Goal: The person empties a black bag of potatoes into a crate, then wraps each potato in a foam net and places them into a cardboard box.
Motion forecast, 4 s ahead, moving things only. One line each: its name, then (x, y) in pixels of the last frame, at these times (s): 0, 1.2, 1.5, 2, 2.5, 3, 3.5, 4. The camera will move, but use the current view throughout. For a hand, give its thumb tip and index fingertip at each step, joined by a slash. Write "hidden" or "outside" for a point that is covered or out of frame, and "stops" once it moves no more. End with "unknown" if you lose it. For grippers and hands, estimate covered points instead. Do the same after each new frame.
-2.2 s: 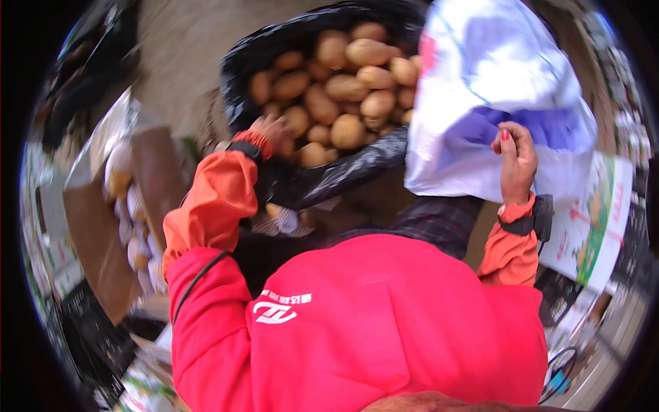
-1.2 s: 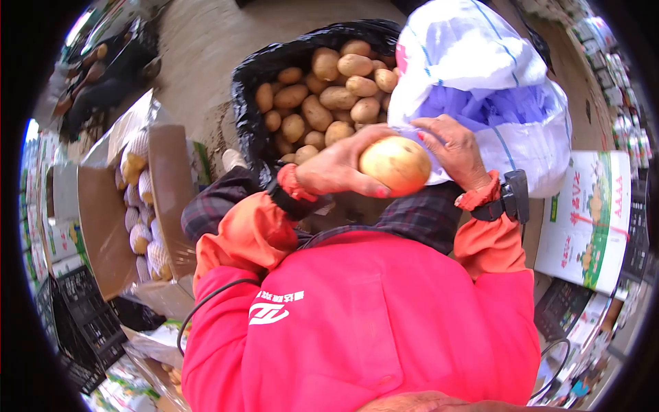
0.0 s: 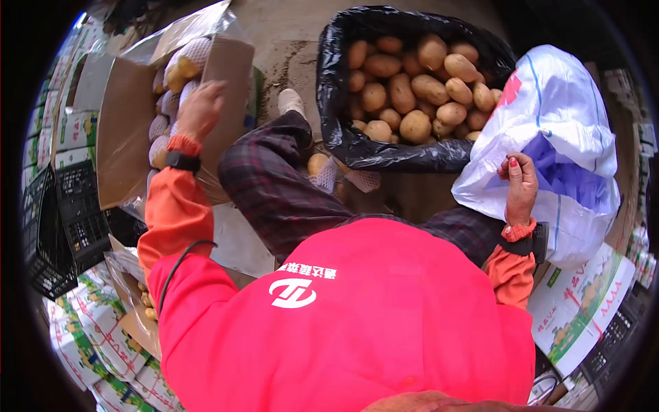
yellow potato: (415, 127) (455, 133) (494, 200) (430, 179) (163, 126) (163, 154) stops
purple foam net: hidden hidden (521, 187) (464, 147) (165, 121) (163, 151) stops
left hand: (225, 99)/(228, 87) (457, 137)/(462, 127) (486, 237)/(510, 179) (418, 217)/(443, 138) (166, 138)/(155, 130) (298, 87)/(300, 72) (426, 134)/(415, 110) (419, 142)/(407, 116)
right hand: (512, 159)/(507, 157) (548, 173)/(551, 163) (532, 192)/(537, 180) (468, 135)/(439, 120) (372, 137)/(368, 134) (533, 168)/(531, 164) (530, 168)/(532, 159) (530, 168)/(535, 159)

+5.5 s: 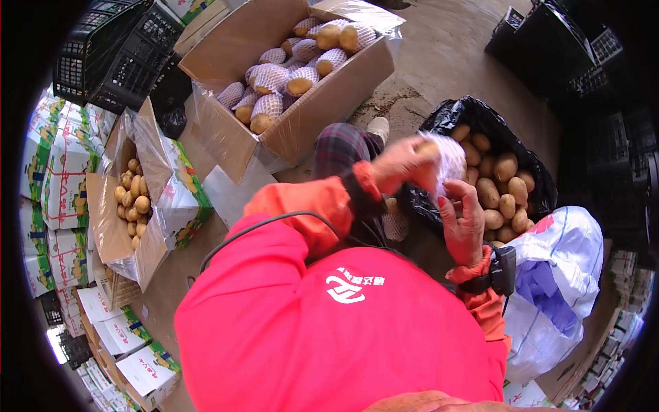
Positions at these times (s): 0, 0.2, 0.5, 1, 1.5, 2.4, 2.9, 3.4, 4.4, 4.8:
yellow potato: (432, 163) (292, 65) (238, 94) stops
purple foam net: (446, 161) (297, 63) (241, 89) stops
yellow potato: (467, 182) (467, 182) (467, 182) (467, 182) (467, 182) (467, 182) (462, 181) (506, 196) (453, 160) (290, 60)
purple foam net: hidden hidden hidden hidden hidden (535, 296) (523, 277) (529, 257) (476, 154) (295, 55)
left hand: (435, 151)/(439, 147) (285, 76)/(282, 69) (244, 93)/(244, 89) (471, 172)/(469, 155) (475, 193)/(476, 164) (472, 184)/(461, 161) (468, 182)/(457, 159) (509, 190)/(509, 187) (456, 158)/(457, 139) (299, 56)/(299, 50)
right hand: (445, 201)/(450, 190) (460, 203)/(460, 196) (503, 246)/(501, 242) (535, 293)/(537, 291) (548, 286)/(553, 285) (536, 311)/(542, 310) (528, 290)/(536, 287) (532, 270)/(537, 263) (473, 177)/(474, 168) (500, 222)/(498, 217)

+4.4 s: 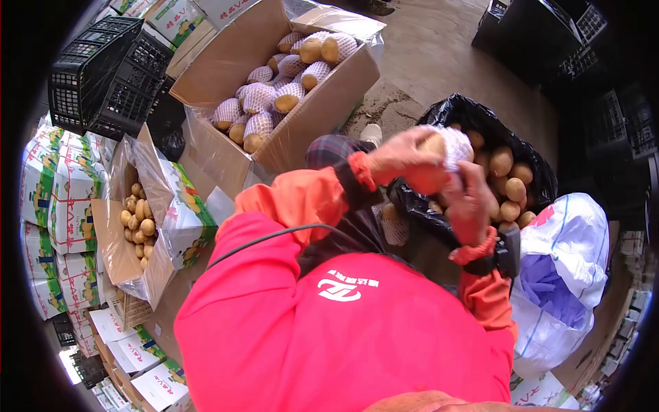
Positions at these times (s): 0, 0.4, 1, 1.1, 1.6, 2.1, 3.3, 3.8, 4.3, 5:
yellow potato: (435, 160) (275, 75) hidden hidden hidden hidden (258, 97) stops
purple foam net: (453, 151) (278, 70) hidden hidden hidden hidden (260, 95) stops
large yellow potato: (475, 186) (475, 186) (461, 179) (460, 177) (494, 199) (493, 265) (474, 212) (423, 130) (284, 71) (284, 71)
purple foam net: hidden hidden hidden hidden (547, 281) (524, 264) (509, 212) (418, 125) (289, 66) (289, 66)
left hand: (438, 157)/(439, 137) (284, 70)/(284, 64) (467, 190)/(467, 166) (467, 194)/(468, 166) (509, 202)/(508, 202) (498, 285)/(520, 257) (475, 205)/(491, 199) (410, 122)/(418, 115) (254, 75)/(255, 70) (445, 178)/(450, 179)
right hand: (456, 174)/(456, 165) (493, 217)/(491, 212) (550, 294)/(555, 290) (546, 281)/(550, 278) (543, 290)/(546, 285) (527, 278)/(529, 270) (510, 214)/(498, 197) (416, 156)/(414, 143) (474, 204)/(471, 199) (545, 289)/(548, 284)

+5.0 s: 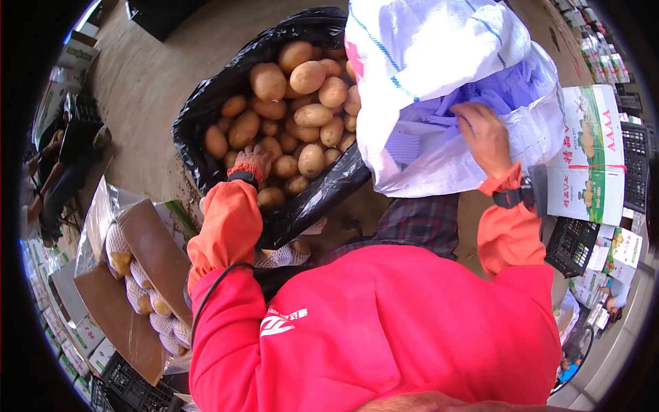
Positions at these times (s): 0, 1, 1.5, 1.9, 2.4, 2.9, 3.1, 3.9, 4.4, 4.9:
yellow potato: (254, 160) (398, 219) (296, 307) (130, 289) (119, 279) (118, 289) stops
purple foam net: hidden (418, 175) (341, 203) (131, 276) (118, 275) (118, 285) stops
yellow potato: (308, 77) (308, 77) (308, 77) (308, 77) (308, 77) (308, 77) (312, 73) (412, 233) (246, 293) (103, 304)
purple foam net: hidden hidden hidden hidden hidden hidden hidden (421, 178) (255, 241) (101, 299)
left hand: (265, 166)/(271, 155) (399, 251)/(397, 185) (295, 328)/(283, 235) (136, 280)/(118, 258) (117, 283)/(110, 276) (285, 123)/(278, 95) (321, 85)/(307, 59) (409, 275)/(417, 193) (260, 307)/(209, 230) (109, 304)/(97, 306)
right hand: (461, 117)/(457, 108) (437, 167)/(435, 155) (322, 212)/(306, 204) (218, 287)/(212, 281) (336, 169)/(333, 168) (454, 136)/(451, 134) (474, 111)/(473, 101) (442, 175)/(433, 160) (290, 218)/(279, 207) (269, 210)/(266, 210)

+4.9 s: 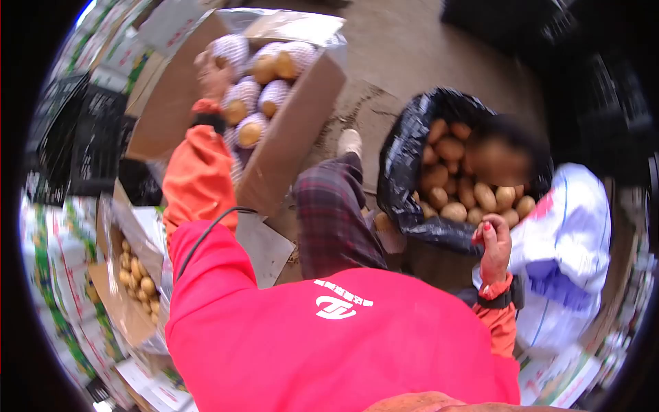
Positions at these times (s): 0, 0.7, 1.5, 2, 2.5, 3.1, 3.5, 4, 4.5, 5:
yellow potato: (227, 56) (237, 71) stops
purple foam net: (231, 51) (240, 67) stops
large lumpy potato: (493, 151) (493, 151) (528, 216) (506, 310) (443, 217) (202, 103) stops
purple foam net: hidden hidden (548, 290) (520, 271) (469, 204) (201, 94) stops
yellow potato: (450, 149) (450, 149) (450, 149) (450, 149) (450, 149) (450, 149) (450, 149) (453, 149) (494, 203) (502, 265)
left hand: (230, 64)/(217, 48) (490, 150)/(478, 137) (529, 211)/(525, 203) (493, 326)/(520, 286) (451, 225)/(447, 183) (205, 113)/(193, 96) (276, 82)/(282, 70) (448, 163)/(459, 144) (499, 195)/(494, 196) (505, 279)/(507, 250)
right hand: (487, 223)/(483, 219) (551, 291)/(551, 288) (550, 299)/(555, 294) (525, 280)/(527, 271) (477, 218)/(481, 211) (482, 212)/(476, 210) (526, 245)/(520, 242) (553, 291)/(556, 287) (520, 246)/(532, 242) (533, 259)/(536, 255)

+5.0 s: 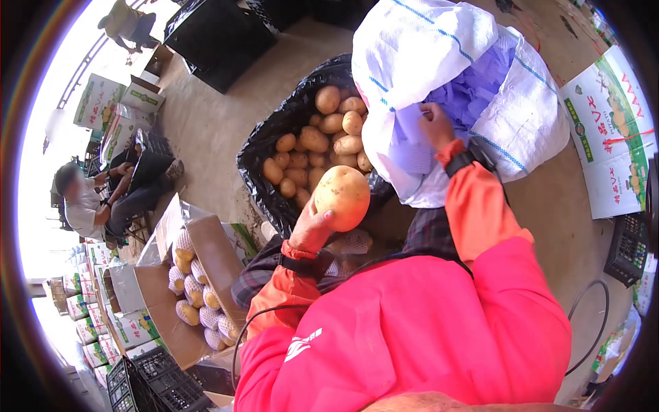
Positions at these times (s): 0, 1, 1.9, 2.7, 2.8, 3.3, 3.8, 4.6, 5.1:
yellow potato: (342, 198) (260, 247) (198, 337) stops
purple foam net: (411, 124) (275, 199) (196, 333) stops
yellow potato: hidden hidden hidden hidden hidden (344, 184) (338, 179) (258, 254) (217, 338)
purple foam net: hidden hidden hidden (413, 154) (414, 158) (413, 138) (399, 155) (253, 253) (216, 334)
left hand: (332, 214)/(341, 179) (257, 246)/(253, 223) (197, 263)/(193, 253) (349, 161)/(338, 145) (349, 169)/(340, 165) (360, 189)/(345, 179) (344, 205)/(341, 156) (266, 262)/(231, 236) (219, 343)/(211, 335)
right hand: (418, 119)/(419, 111) (256, 233)/(251, 228) (425, 114)/(422, 113) (415, 150)/(409, 136) (417, 159)/(409, 143) (432, 142)/(426, 129) (426, 145)/(415, 137) (279, 260)/(276, 255) (388, 163)/(388, 159)

